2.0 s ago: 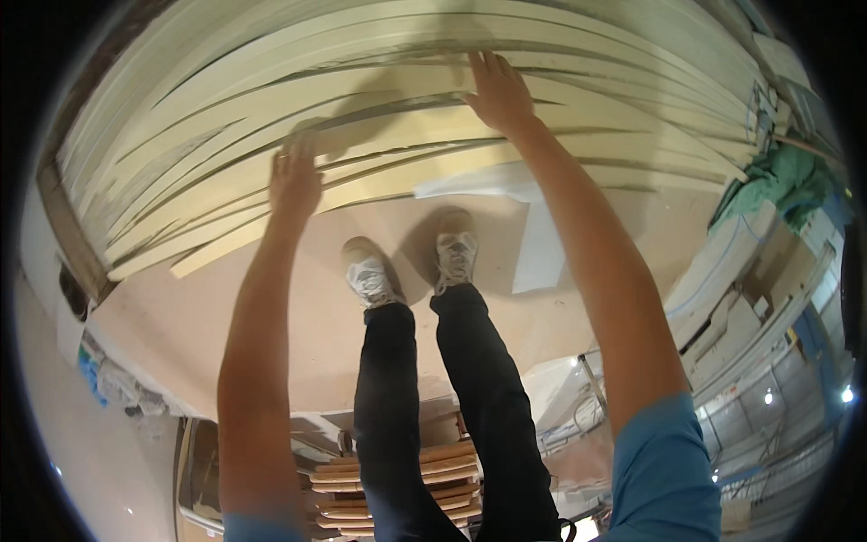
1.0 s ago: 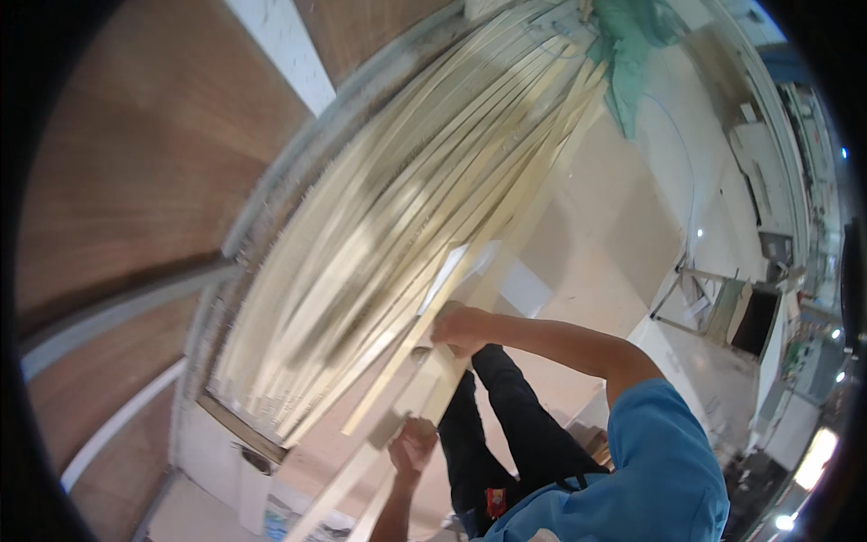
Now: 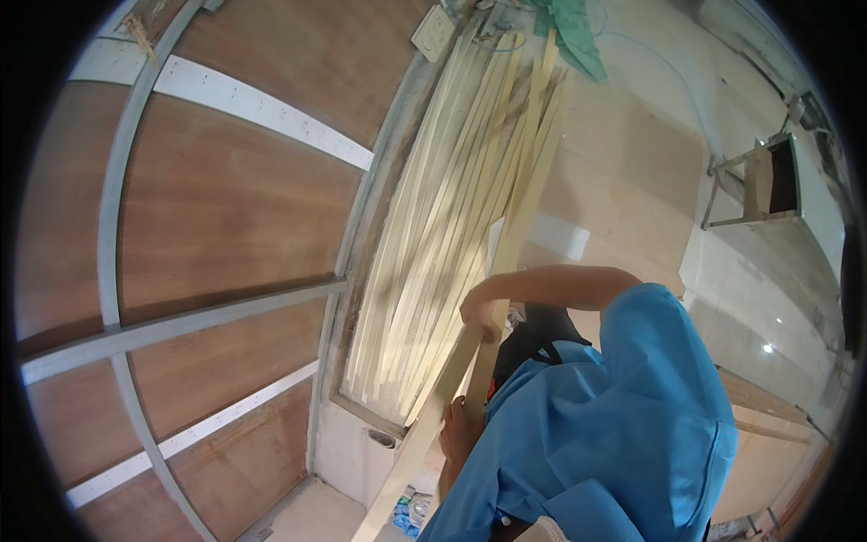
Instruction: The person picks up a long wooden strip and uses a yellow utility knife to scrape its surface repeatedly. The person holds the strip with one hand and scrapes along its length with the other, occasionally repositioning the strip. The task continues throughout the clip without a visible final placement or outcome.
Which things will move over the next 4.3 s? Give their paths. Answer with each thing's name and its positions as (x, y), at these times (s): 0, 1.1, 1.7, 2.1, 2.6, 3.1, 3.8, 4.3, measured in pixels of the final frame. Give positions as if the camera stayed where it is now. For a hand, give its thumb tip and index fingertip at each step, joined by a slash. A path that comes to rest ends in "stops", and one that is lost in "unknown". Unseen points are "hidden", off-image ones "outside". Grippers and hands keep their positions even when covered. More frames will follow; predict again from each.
long pale wooden strip: (485, 346) (489, 328) (545, 251) (594, 182) (638, 97) (683, 32) outside (750, 21)
long pale wooden strip: (461, 352) (489, 313) (538, 242) (587, 172) (628, 77) (688, 19) outside hidden
left hand: (485, 415)/(459, 397) (479, 375)/(478, 368) (515, 386)/(493, 364) (537, 323)/(526, 298) (545, 201)/(541, 182) (647, 3)/(651, 24) (724, 6)/(725, 17) unknown
right hand: (494, 343)/(483, 329) (490, 295)/(492, 264) (550, 186)/(533, 193) (627, 126)/(606, 123) (681, 50)/(663, 50) (689, 17)/(680, 19) outside (757, 39)/(755, 46)

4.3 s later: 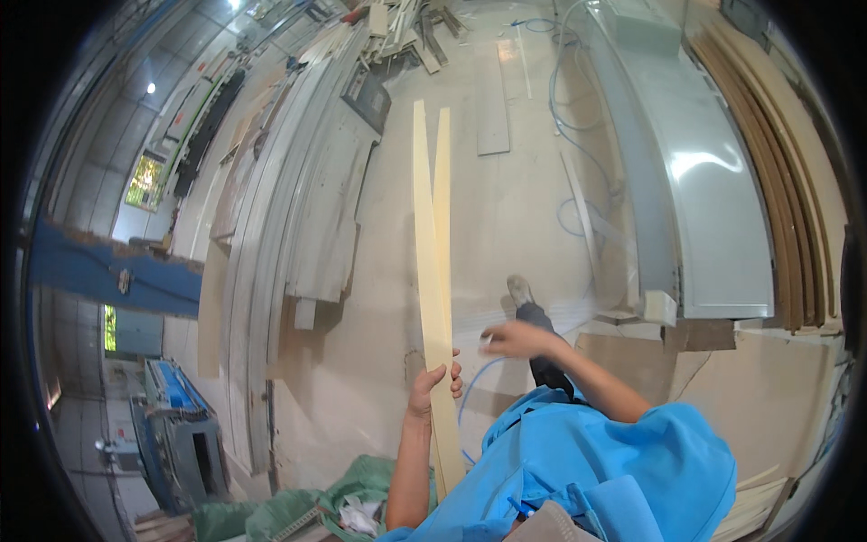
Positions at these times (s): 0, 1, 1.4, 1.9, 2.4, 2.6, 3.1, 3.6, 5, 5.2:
long pale wooden strip: (439, 366) (408, 78) (414, 35) outside outside outside outside outside outside outside
long pale wooden strip: (444, 312) (403, 66) (409, 27) outside outside outside outside hidden outside outside
left hand: (443, 365)/(456, 351) (403, 71)/(412, 78) (412, 32)/(415, 37) outside/(412, 1) outside outside outside outside outside outside
right hand: (483, 351)/(485, 338) (508, 100)/(517, 103) (519, 103)/(523, 116) (511, 24)/(513, 29) (483, 12)/(482, 16) outside/(490, 1) outside outside outside outside

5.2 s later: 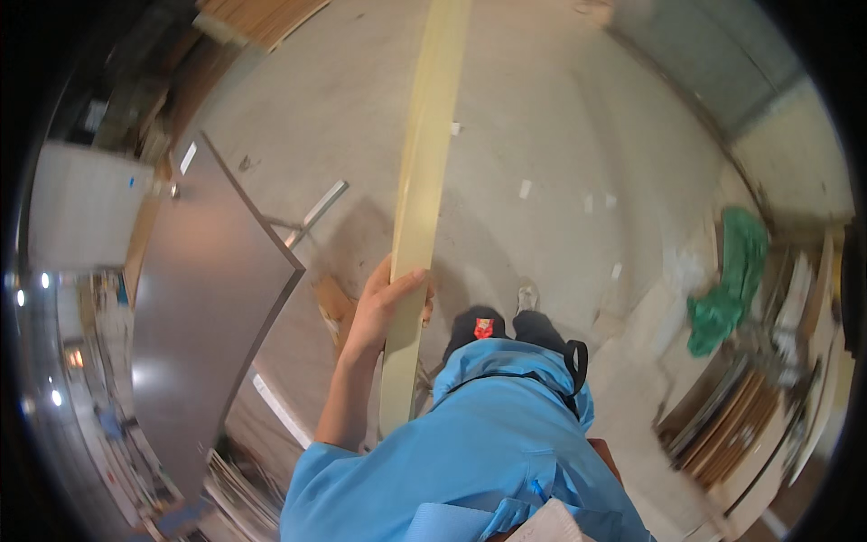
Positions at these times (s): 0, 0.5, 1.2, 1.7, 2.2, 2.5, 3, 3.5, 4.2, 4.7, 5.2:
long pale wooden strip: (412, 264) (359, 108) (238, 79) (182, 120) (148, 164) (135, 187) (117, 230) (103, 261) (96, 303) (91, 321) (89, 333)
long pale wooden strip: (400, 230) (347, 97) (229, 79) (174, 128) (141, 176) (128, 199) (116, 243) (107, 278) (102, 322) (98, 338) (91, 347)
yellow utility knife: hidden hidden (347, 14) (214, 92) (159, 144) (140, 172) (118, 217) (104, 254) (96, 299) (91, 318) (90, 331)
left hand: (423, 271)/(425, 267) (364, 105)/(370, 111) (242, 71)/(247, 76) (182, 116)/(186, 119) (143, 167)/(149, 166) (132, 195)/(137, 190) (117, 238)/(119, 239) (105, 278)/(109, 276) (102, 320)/(104, 320) (98, 336)/(99, 337) (91, 346)/(93, 348)
right hand: (575, 444)/(570, 446) (615, 196)/(613, 205) (341, 18)/(344, 20) (204, 97)/(209, 101) (152, 149)/(159, 154) (135, 175)/(142, 177) (114, 225)/(118, 224) (102, 260)/(104, 261) (94, 305)/(97, 306) (90, 323)/(92, 323) (89, 334)/(90, 334)

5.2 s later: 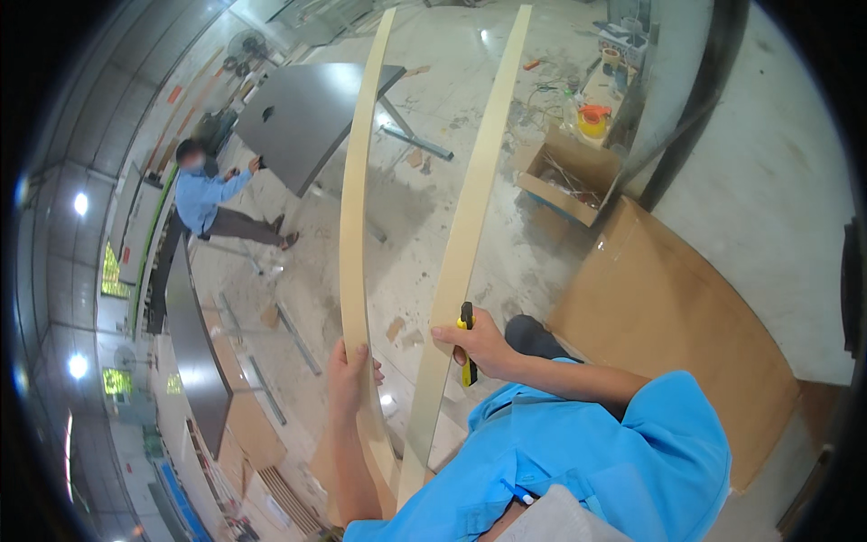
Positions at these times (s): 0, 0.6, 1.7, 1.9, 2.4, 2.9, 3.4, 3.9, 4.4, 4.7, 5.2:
long pale wooden strip: (446, 318) (396, 99) outside outside outside outside outside outside outside outside outside
long pale wooden strip: (355, 325) (334, 189) (387, 52) (405, 38) (428, 14) (453, 7) outside outside outside stops
yellow utility knife: (466, 343) (403, 111) outside outside outside outside outside outside outside outside outside
left hand: (364, 343)/(365, 345) (329, 118)/(334, 125) outside outside outside outside outside outside outside outside outside
right hand: (434, 331)/(441, 332) (386, 100)/(390, 106) outside outside outside outside outside outside outside outside outside

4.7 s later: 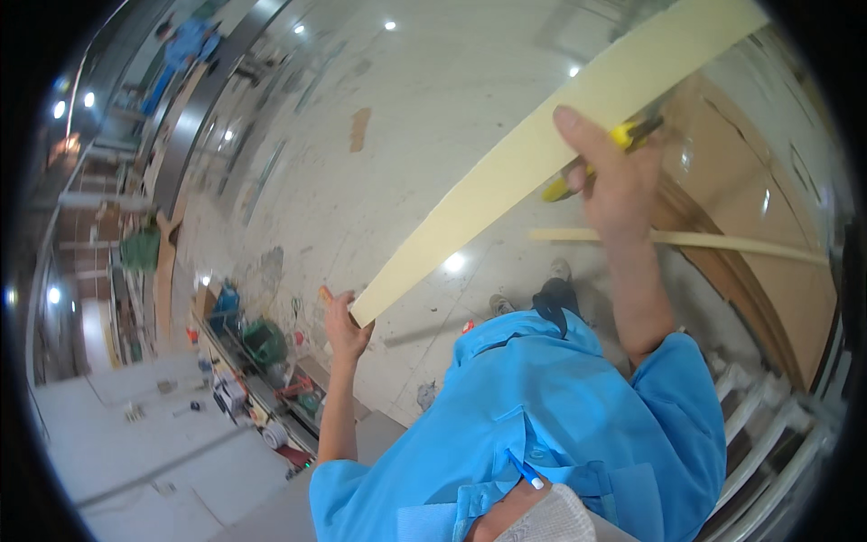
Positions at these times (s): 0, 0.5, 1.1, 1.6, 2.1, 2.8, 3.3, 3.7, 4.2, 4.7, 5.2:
long pale wooden strip: (522, 163) (406, 179) (401, 205) (349, 256) (353, 237) (359, 200) (355, 190) (339, 200) (325, 216) (328, 217) (315, 229)
yellow utility knife: (603, 153) (433, 106) (442, 163) (436, 219) (372, 250) (341, 244) (343, 269) (350, 246) (372, 207) (328, 277) (362, 217)
left hand: (372, 315)/(352, 296) (396, 381)/(381, 380) (341, 363)/(345, 376) (336, 270)/(349, 279) (323, 305)/(334, 316) (331, 234)/(338, 250) (332, 226)/(333, 243) (319, 235)/(317, 254) (303, 256)/(301, 275) (310, 248)/(310, 264) (288, 278)/(286, 299)
right hand: (557, 108)/(562, 125) (408, 89)/(417, 93) (425, 149)/(432, 154) (432, 207)/(431, 213) (373, 245)/(373, 250) (342, 257)/(348, 264) (351, 280)/(353, 263) (358, 263)/(359, 244) (377, 219)/(383, 206) (339, 289)/(337, 270) (368, 228)/(372, 214)

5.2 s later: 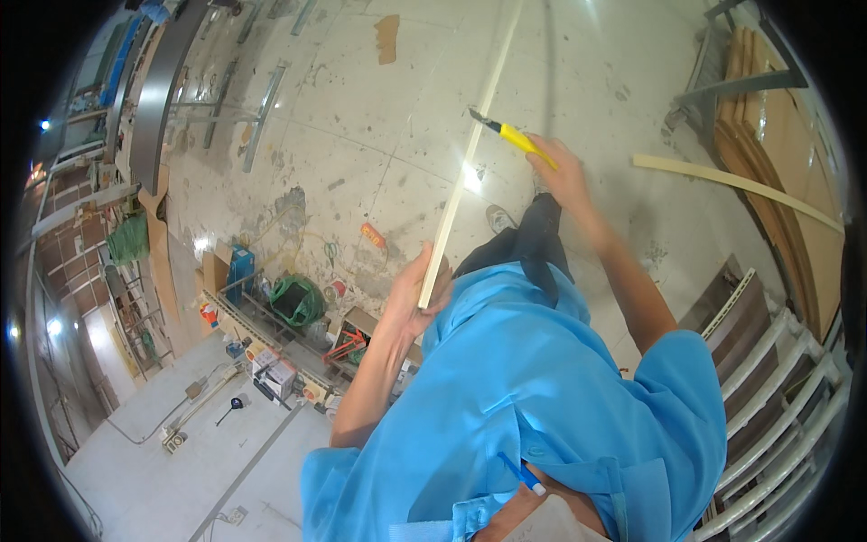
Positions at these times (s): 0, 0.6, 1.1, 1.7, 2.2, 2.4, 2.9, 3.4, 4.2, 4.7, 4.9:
long pale wooden strip: (471, 156) (449, 167) (452, 153) (432, 186) (426, 205) (426, 212) (438, 225) (449, 243) (438, 200) (434, 223) (431, 235)
yellow utility knife: (516, 138) (513, 82) (493, 73) (444, 142) (463, 177) (469, 243) (482, 179) (499, 120) (464, 122) (467, 226) (469, 211)
left hand: (424, 239)/(433, 274) (382, 334)/(401, 361) (372, 389)/(390, 401) (381, 269)/(388, 281) (413, 212)/(423, 235) (416, 209)/(428, 231) (425, 231)/(433, 257) (419, 306)/(434, 334) (413, 201)/(440, 214) (425, 200)/(436, 222) (422, 214)/(430, 240)
right hand: (530, 155)/(530, 135) (522, 91)/(524, 80) (473, 87)/(482, 93) (434, 171)/(442, 164) (469, 194)/(477, 192) (484, 252)/(483, 234) (495, 191)/(498, 181) (505, 128)/(511, 125) (445, 133)/(443, 140) (482, 235)/(483, 221) (485, 223)/(487, 208)

